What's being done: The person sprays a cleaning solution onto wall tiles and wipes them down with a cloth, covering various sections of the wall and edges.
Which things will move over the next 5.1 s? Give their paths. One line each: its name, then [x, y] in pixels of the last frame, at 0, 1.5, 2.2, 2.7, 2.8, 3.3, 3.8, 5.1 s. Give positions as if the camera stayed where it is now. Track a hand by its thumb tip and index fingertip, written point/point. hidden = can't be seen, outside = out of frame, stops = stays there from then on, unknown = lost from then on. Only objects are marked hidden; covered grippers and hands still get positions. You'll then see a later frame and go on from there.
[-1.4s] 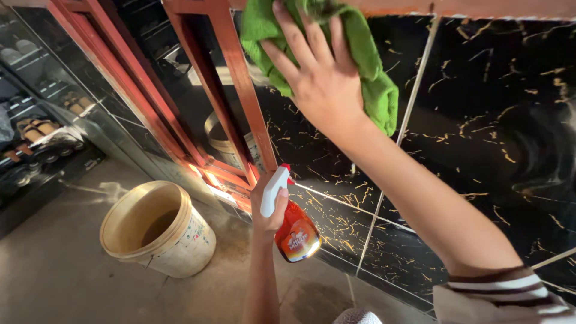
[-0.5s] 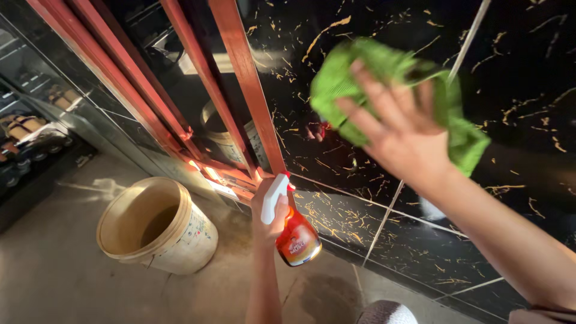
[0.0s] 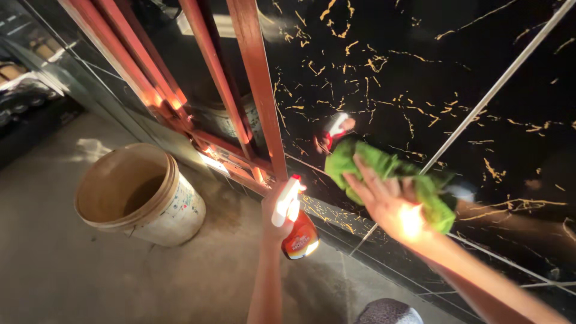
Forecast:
green cleaning cloth: [389, 180] [369, 218] [349, 190] [364, 216] [362, 205] [346, 186] [366, 222] [370, 222]
orange spray bottle with white trigger: [295, 223] [308, 246] [309, 246] [301, 248] [300, 248] [304, 243] stops
left hand: [296, 197]/[298, 179] [307, 230]/[306, 216] [309, 233]/[308, 216] [300, 236]/[301, 221] [299, 235]/[299, 221] [304, 230]/[301, 215] [304, 235]/[304, 221] [308, 231]/[307, 216]
right hand: [379, 190]/[353, 167] [367, 210]/[345, 208] [341, 193]/[319, 179] [369, 209]/[349, 199] [361, 212]/[340, 198] [353, 186]/[323, 177] [356, 232]/[342, 217] [363, 229]/[346, 217]

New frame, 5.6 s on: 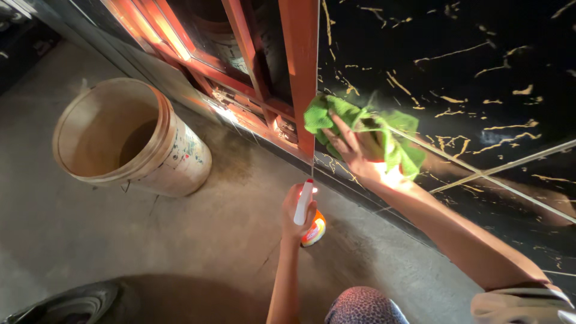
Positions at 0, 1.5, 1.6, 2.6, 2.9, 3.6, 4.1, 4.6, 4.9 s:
green cleaning cloth: [364, 133] [373, 204] [377, 206] [363, 204] [376, 202] [401, 197] [388, 214] [405, 200] [369, 219]
orange spray bottle with white trigger: [310, 216] [295, 209] [297, 209] [308, 218] [311, 219] [331, 220] [333, 232] [333, 216] [328, 216]
left hand: [315, 200]/[313, 187] [298, 200]/[297, 185] [298, 200]/[298, 185] [312, 208]/[312, 193] [314, 208]/[318, 195] [334, 209]/[339, 195] [337, 219]/[341, 205] [339, 204]/[344, 189] [334, 203]/[340, 188]
right hand: [351, 149]/[326, 124] [360, 201]/[358, 188] [360, 202]/[359, 189] [345, 207]/[343, 193] [370, 206]/[349, 189] [397, 201]/[372, 187] [382, 220]/[372, 203] [432, 198]/[391, 182] [349, 220]/[347, 214]

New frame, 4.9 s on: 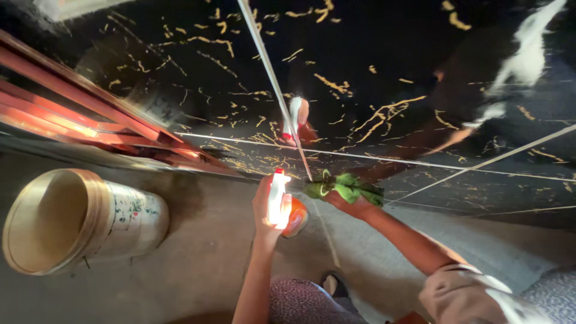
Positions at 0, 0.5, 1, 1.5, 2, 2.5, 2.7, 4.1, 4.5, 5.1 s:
green cleaning cloth: [346, 189] [335, 174] [334, 175] [355, 188] [403, 166] [367, 194] [367, 197] [360, 186] [359, 155] [333, 184]
orange spray bottle with white trigger: [285, 207] [291, 210] [294, 210] [295, 211] [297, 210] [302, 210] [303, 212] [303, 207] [297, 206] [298, 208]
left hand: [287, 192]/[284, 176] [290, 196]/[289, 180] [294, 195]/[291, 179] [299, 198]/[297, 183] [303, 200]/[302, 182] [305, 202]/[307, 186] [306, 203]/[308, 188] [307, 198]/[310, 182] [303, 194]/[303, 178] [300, 195]/[302, 179]
right hand: [327, 198]/[324, 194] [351, 172]/[325, 163] [342, 170]/[321, 161] [358, 194]/[337, 187] [443, 142]/[375, 154] [375, 203]/[349, 195] [374, 206]/[349, 196] [352, 207]/[342, 185] [385, 137]/[340, 136] [333, 199]/[319, 190]

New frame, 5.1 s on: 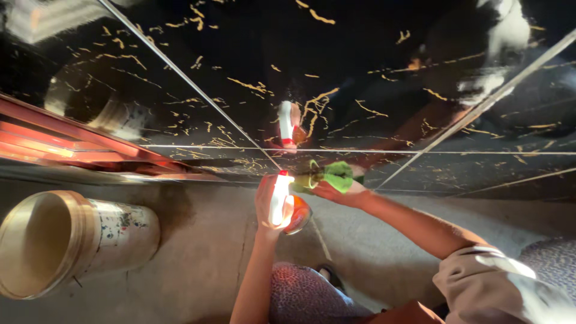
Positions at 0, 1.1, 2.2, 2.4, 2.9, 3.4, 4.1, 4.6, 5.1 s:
green cleaning cloth: [324, 177] [376, 158] [429, 153] [419, 157] [399, 179] [467, 168] [468, 174] [462, 181] outside
orange spray bottle with white trigger: [288, 207] [304, 200] [334, 200] [336, 204] [342, 206] [347, 204] [383, 214] [398, 212] [413, 208]
left hand: [288, 194]/[288, 177] [303, 188]/[308, 171] [336, 191]/[343, 173] [338, 192]/[345, 175] [344, 198]/[353, 180] [351, 194]/[358, 178] [389, 200]/[388, 179] [403, 198]/[403, 178] [419, 195]/[420, 176]
right hand: [326, 193]/[310, 186] [362, 157]/[385, 142] [398, 152]/[437, 154] [385, 157]/[423, 159] [414, 179]/[417, 179] [469, 160]/[487, 164] [462, 172]/[474, 173] [484, 178]/[485, 176] outside

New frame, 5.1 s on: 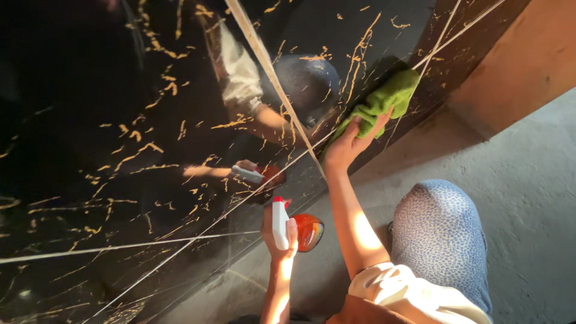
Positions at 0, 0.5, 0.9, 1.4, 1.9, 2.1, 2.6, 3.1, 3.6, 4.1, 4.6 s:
green cleaning cloth: [378, 105] [378, 142] [380, 144] [406, 82] [380, 143] [369, 155] [398, 81] [366, 149] [352, 140] [340, 149] [350, 162]
orange spray bottle with white trigger: [295, 229] [304, 229] [305, 231] [304, 225] [307, 226] [307, 227] [307, 226] [302, 231] [291, 229] [289, 228] [293, 221]
left hand: [291, 216]/[285, 201] [302, 216]/[294, 200] [304, 217]/[297, 201] [303, 214]/[296, 198] [306, 215]/[299, 199] [306, 216]/[298, 200] [306, 216]/[298, 199] [302, 219]/[293, 203] [293, 219]/[283, 205] [291, 218]/[282, 202] [298, 216]/[289, 201]
right hand: [359, 118]/[385, 106] [379, 140]/[379, 133] [394, 127]/[394, 121] [394, 87]/[416, 75] [391, 132]/[391, 126] [388, 140]/[385, 135] [378, 93]/[405, 81] [368, 146]/[371, 139] [345, 141]/[360, 131] [321, 159]/[346, 147] [360, 156]/[360, 149]

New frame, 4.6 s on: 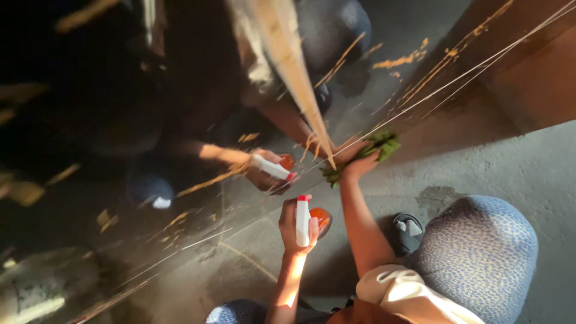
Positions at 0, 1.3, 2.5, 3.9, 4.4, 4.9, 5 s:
green cleaning cloth: [367, 153] [368, 167] [327, 190] [315, 205] [313, 206] [320, 200] [315, 204]
orange spray bottle with white trigger: [310, 221] [305, 244] [276, 270] [264, 289] [254, 286] [233, 320] outside
left hand: [316, 216]/[307, 198] [309, 236]/[294, 222] [280, 258]/[272, 254] [271, 277]/[251, 275] [267, 283]/[245, 269] [248, 312]/[221, 307] [242, 318]/[219, 314]
right hand: [379, 149]/[379, 140] [388, 147]/[374, 145] [322, 180]/[329, 175] [318, 180]/[304, 173] [323, 187]/[307, 183] [327, 176]/[314, 168] [321, 183]/[308, 175]

